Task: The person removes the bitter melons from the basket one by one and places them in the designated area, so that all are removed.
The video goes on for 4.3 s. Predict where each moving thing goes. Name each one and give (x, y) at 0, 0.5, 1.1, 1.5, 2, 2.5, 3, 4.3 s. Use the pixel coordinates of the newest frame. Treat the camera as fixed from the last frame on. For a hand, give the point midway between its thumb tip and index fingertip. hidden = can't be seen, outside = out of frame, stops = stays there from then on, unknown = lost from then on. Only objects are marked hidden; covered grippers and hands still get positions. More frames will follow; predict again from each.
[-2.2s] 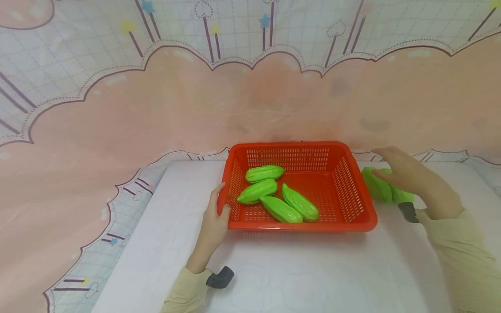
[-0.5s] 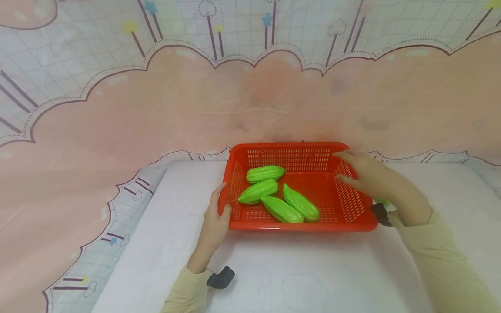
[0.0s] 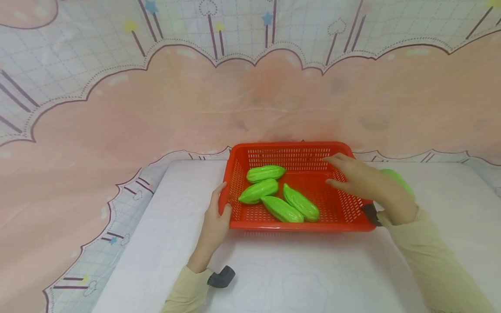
right hand: (319, 172) (312, 175) (303, 179) (299, 181) (296, 185) (293, 191) stops

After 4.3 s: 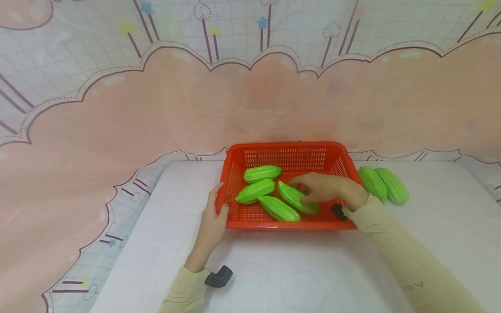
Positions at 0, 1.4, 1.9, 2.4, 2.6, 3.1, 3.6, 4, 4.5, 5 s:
green bitter melon: (297, 198) (313, 190) (320, 186) (327, 181) (330, 180) (336, 176) (344, 171) (352, 170) (364, 170) (373, 170)
right hand: (290, 194) (305, 186) (313, 183) (320, 179) (323, 177) (329, 172) (336, 170) (344, 167) (354, 166) (364, 166)

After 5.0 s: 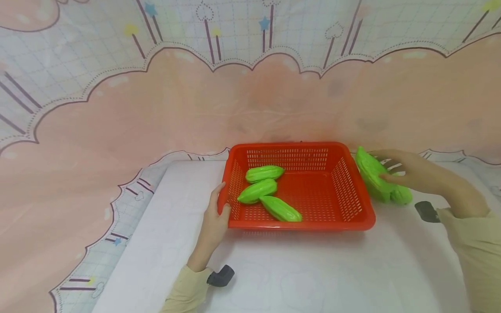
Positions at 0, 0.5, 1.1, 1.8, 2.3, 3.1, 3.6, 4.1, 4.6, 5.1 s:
green bitter melon: (376, 171) (385, 172) (398, 171) (409, 173) (416, 179) hidden hidden hidden (417, 185) (417, 185)
right hand: (366, 167) (378, 169) (392, 167) (403, 167) (412, 173) unknown

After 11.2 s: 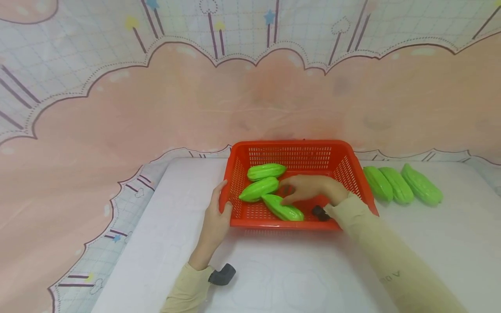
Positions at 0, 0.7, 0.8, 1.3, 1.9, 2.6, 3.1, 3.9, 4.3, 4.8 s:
green bitter melon: (283, 209) (282, 209) (282, 209) (283, 208) (290, 203) (301, 198) (310, 194) (326, 192) (334, 192) (343, 192)
right hand: (273, 197) (269, 202) (269, 202) (270, 202) (277, 193) (288, 189) (298, 185) (314, 184) (322, 183) (332, 184)

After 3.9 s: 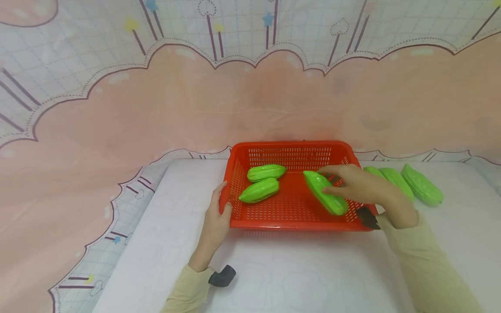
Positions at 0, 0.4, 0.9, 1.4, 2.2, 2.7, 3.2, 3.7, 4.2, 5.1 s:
green bitter melon: (326, 193) (333, 193) (343, 193) (349, 194) (359, 191) (368, 192) (377, 194) (386, 198) (393, 204) (399, 216)
right hand: (313, 185) (321, 184) (331, 185) (337, 185) (349, 182) (356, 182) (365, 183) (375, 186) (381, 192) (387, 205)

